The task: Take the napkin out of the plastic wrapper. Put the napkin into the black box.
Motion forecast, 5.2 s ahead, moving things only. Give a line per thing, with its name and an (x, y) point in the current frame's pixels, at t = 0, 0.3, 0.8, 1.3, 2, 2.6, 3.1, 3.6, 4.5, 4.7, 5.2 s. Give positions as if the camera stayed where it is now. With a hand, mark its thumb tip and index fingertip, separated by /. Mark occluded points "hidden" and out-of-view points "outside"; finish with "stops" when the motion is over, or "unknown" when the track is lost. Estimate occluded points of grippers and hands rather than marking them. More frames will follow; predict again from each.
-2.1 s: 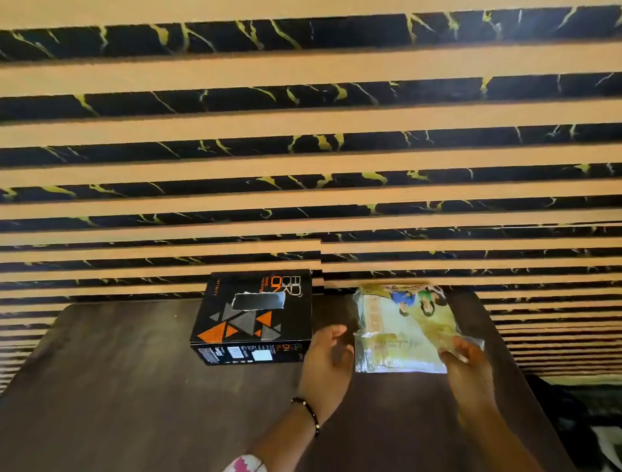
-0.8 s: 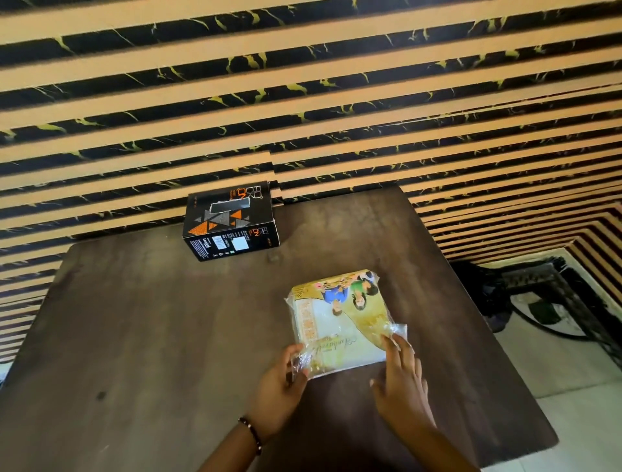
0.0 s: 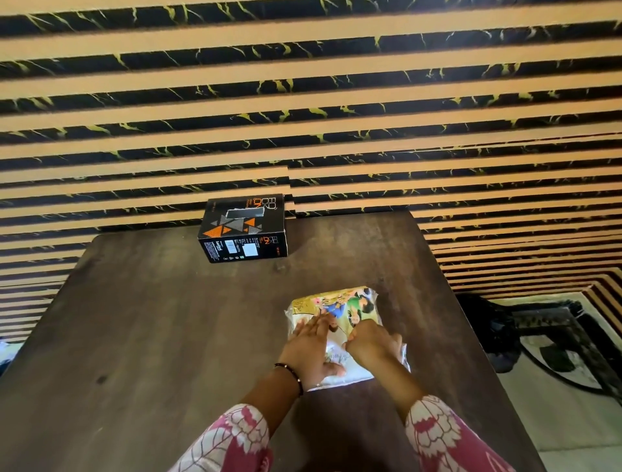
printed clear plastic wrapper: (340, 331) (338, 330) (332, 308) (330, 324) (337, 322) (337, 315) (341, 318) (348, 352) (268, 366) (271, 367) (267, 358)
white napkins with orange border: (338, 336) (335, 334) (326, 312) (325, 317) (339, 323) (340, 315) (341, 320) (353, 359) (405, 327) stops
left hand: (344, 363)/(332, 311) (343, 360)/(327, 307) (344, 358)/(330, 318) (327, 417)/(327, 380) (373, 359)/(374, 357) (388, 345)/(381, 333) (408, 351)/(409, 333) (317, 331)/(304, 340) (224, 411)/(209, 416) (234, 408)/(206, 392) (237, 384)/(227, 355)
right hand: (349, 337)/(352, 335) (346, 340)/(340, 346) (356, 356)/(347, 361) (360, 428)/(351, 418) (368, 372)/(362, 365) (372, 353)/(367, 347) (375, 331)/(352, 336) (369, 362)/(364, 333) (416, 348)/(412, 337) (381, 378)/(370, 394) (258, 399)/(278, 365)

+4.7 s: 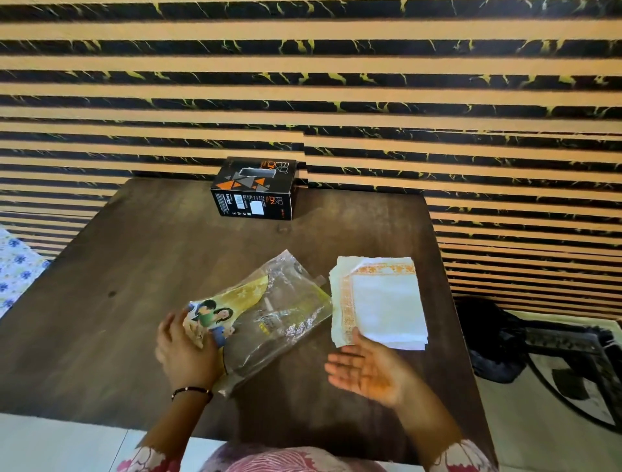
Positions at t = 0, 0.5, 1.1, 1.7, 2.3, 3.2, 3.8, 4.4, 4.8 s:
printed clear plastic wrapper: (260, 319) (252, 309) (145, 305) (143, 299) (113, 299) stops
black box with orange triangles: (255, 188) (255, 188) (255, 188) (255, 188) (255, 188) (223, 270) (221, 287) (208, 297) (209, 298)
left hand: (210, 333)/(189, 314) (217, 315)/(217, 293) (95, 308)/(76, 293) (103, 301)/(95, 285) (215, 196)/(200, 188) (157, 290)/(162, 285) (244, 272)/(230, 240) (234, 280)/(220, 248) (234, 281)/(220, 248)
right hand: (347, 335)/(335, 349) (231, 328)/(258, 308) (119, 315)/(147, 281) (120, 319)/(121, 309) (272, 197)/(293, 191) (260, 311)/(255, 292) (263, 316)/(250, 308) (273, 266)/(263, 254) (293, 271)/(295, 270)

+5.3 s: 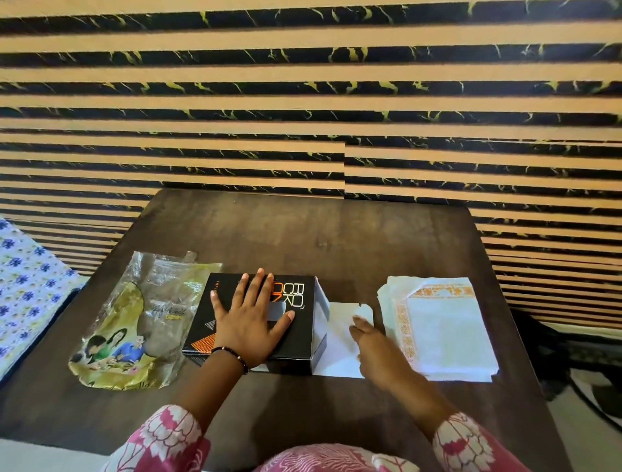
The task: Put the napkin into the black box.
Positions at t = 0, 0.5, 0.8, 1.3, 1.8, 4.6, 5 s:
white napkins with orange border: (438, 326) (438, 326) (438, 326) (438, 326) (438, 326) (382, 318) (397, 311)
left hand: (290, 308)/(270, 270) (289, 309)/(270, 272) (292, 322)/(298, 298) (305, 372)/(311, 306) (305, 363)/(311, 304) (355, 309)/(348, 281) (338, 320)/(328, 284)
right hand: (356, 351)/(346, 318) (352, 366)/(343, 377) (320, 385)/(300, 377) (328, 320)/(318, 303) (323, 296)/(309, 280) (409, 325)/(397, 309) (422, 324)/(421, 303)

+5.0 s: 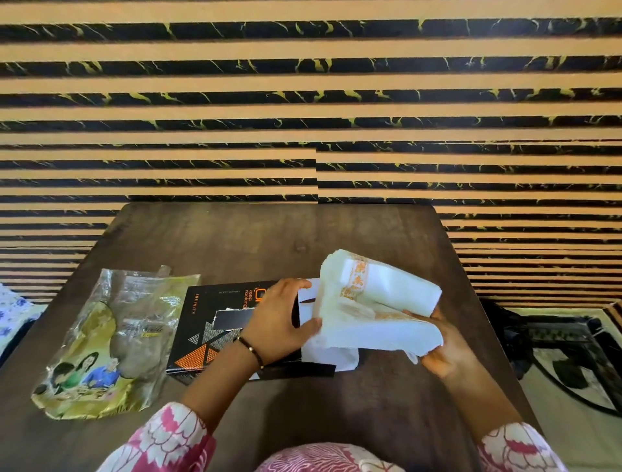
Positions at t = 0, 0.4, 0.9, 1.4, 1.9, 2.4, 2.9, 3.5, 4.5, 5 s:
white napkins with orange border: (377, 307) (365, 320) (351, 334) (350, 347) (350, 346) (351, 342) (346, 354) (343, 352) (332, 343) (327, 342)
black box with orange triangles: (238, 329) (236, 333) (237, 335) (236, 334) (238, 337) (236, 335) (234, 339) stops
left hand: (323, 318)/(311, 285) (312, 360)/(299, 293) (305, 370)/(316, 313) (305, 368)/(313, 310) (309, 334)/(320, 317) (333, 354)/(324, 316) (305, 332)/(288, 279) (304, 335)/(288, 285) (302, 333)/(298, 297) (298, 325)/(293, 291)

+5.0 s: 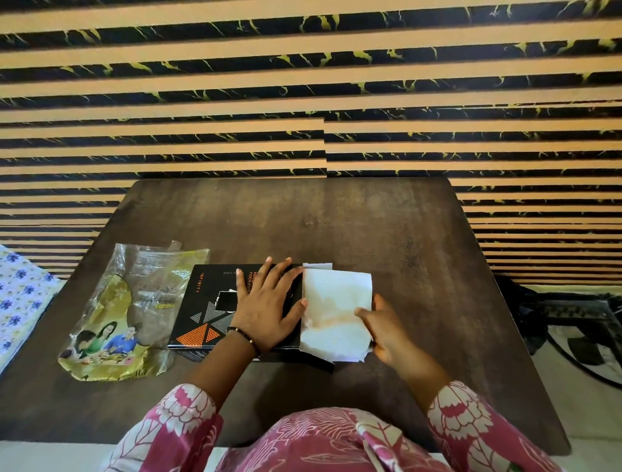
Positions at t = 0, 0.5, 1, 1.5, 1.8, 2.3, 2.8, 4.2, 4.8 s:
white napkins with orange border: (334, 314) (325, 314) (319, 316) (307, 314) hidden hidden hidden hidden hidden
left hand: (304, 296)/(300, 264) (305, 299)/(301, 266) (306, 299)/(301, 265) (307, 303)/(300, 267) (312, 310)/(303, 270) (315, 311)/(306, 271) (317, 308)/(312, 287) (318, 325)/(318, 288) (317, 296)/(309, 262)
right hand: (356, 313)/(357, 298) (333, 314)/(344, 290) (339, 329)/(333, 318) (326, 333)/(310, 324) (315, 344)/(294, 326) (337, 295)/(330, 271) (335, 335)/(319, 299) (323, 318)/(326, 288) (308, 318)/(311, 282)

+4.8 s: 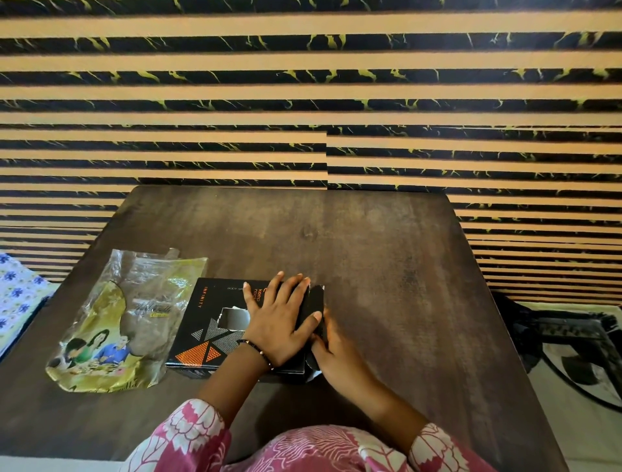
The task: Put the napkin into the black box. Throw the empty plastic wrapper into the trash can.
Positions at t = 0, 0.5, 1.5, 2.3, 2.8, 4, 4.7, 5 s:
printed clear plastic wrapper: (127, 319) (127, 319) (127, 319) (127, 319) (127, 319) (223, 316) (263, 310) (286, 310)
black box with orange triangles: (243, 327) (243, 326) (243, 322) (259, 197) (267, 175) (258, 189) stops
left hand: (316, 310)/(308, 274) (319, 309)/(308, 272) (237, 328)/(238, 298) (263, 202)/(263, 185) (274, 181)/(270, 165) (228, 344)/(211, 307) (214, 360)/(194, 325) (241, 365)/(238, 331)
right hand: (306, 331)/(310, 295) (299, 342)/(302, 307) (256, 335)/(276, 303) (275, 202)/(286, 182) (280, 179)/(290, 163) (244, 359)/(267, 321) (239, 367)/(247, 344) (253, 368)/(244, 350)

